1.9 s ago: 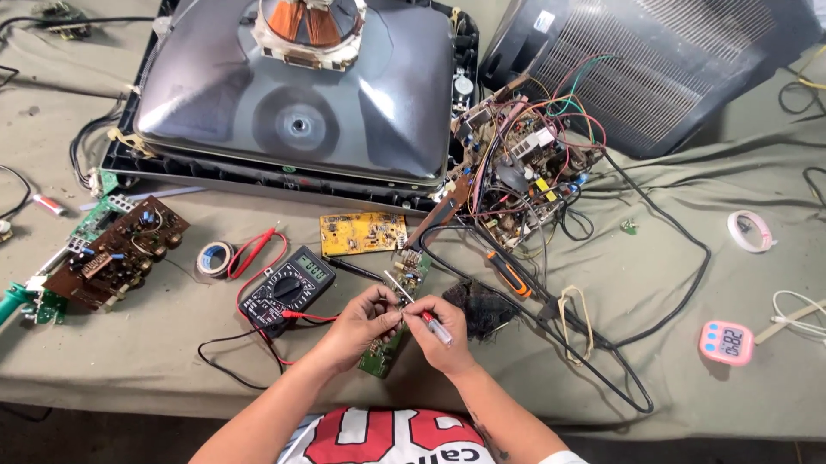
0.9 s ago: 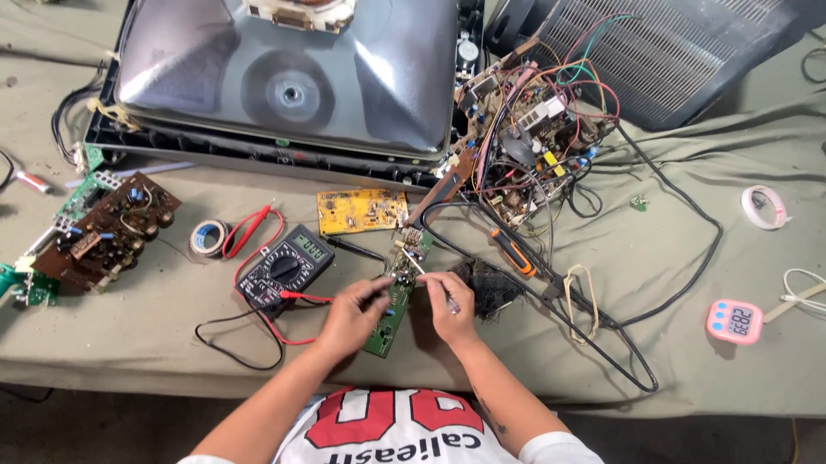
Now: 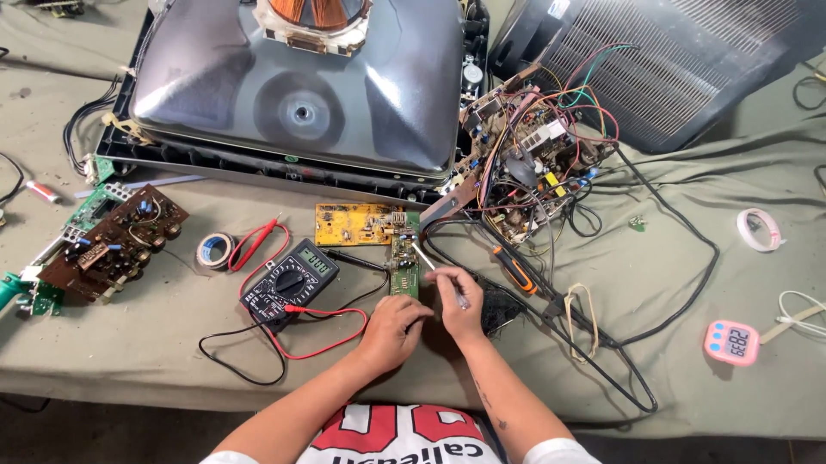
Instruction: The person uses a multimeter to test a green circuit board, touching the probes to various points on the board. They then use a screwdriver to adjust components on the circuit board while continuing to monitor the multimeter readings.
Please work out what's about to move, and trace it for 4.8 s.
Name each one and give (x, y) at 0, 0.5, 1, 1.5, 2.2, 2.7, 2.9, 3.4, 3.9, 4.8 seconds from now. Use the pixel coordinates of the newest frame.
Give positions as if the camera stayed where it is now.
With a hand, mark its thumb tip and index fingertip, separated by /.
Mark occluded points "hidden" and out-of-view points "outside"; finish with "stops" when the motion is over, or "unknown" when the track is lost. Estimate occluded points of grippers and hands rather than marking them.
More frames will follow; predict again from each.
small clear-handled tester screwdriver: (439, 275) (433, 262) stops
left hand: (420, 319)/(431, 315) (418, 321)/(432, 311) (412, 314)/(430, 302) (413, 309)/(429, 301) (375, 304)/(390, 289) (229, 273)/(238, 265) (232, 272)/(244, 271) (338, 271)/(351, 261) (250, 250)/(252, 242) (307, 257)/(306, 245)
right hand: (439, 275)/(431, 274) (434, 256)/(427, 262) (449, 248)/(434, 259) stops

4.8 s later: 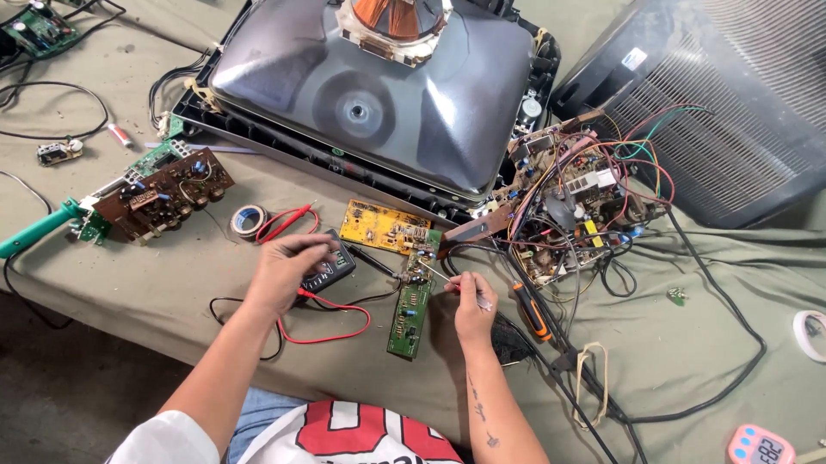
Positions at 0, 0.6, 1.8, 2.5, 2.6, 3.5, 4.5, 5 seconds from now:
long green circuit board: (414, 293) (414, 293) (434, 314) (432, 316) (432, 317) (432, 315) (435, 310) (437, 309)
left hand: (328, 247)/(330, 236) (397, 293)/(402, 288) (425, 336)/(427, 335) (420, 337)/(430, 328) (420, 335)/(430, 328) (425, 330)/(427, 325) (423, 322)/(425, 318) (425, 321)/(426, 319)

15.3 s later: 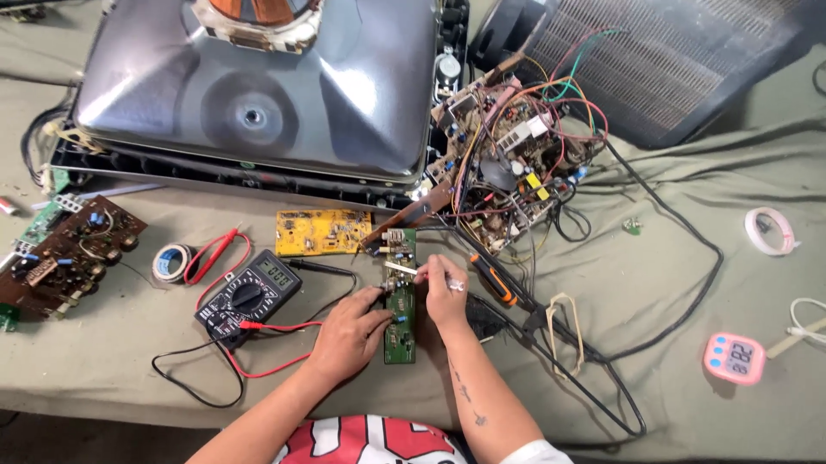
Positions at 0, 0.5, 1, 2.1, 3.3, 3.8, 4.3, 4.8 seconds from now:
long green circuit board: (399, 296) (400, 296) (400, 296) (394, 306) stops

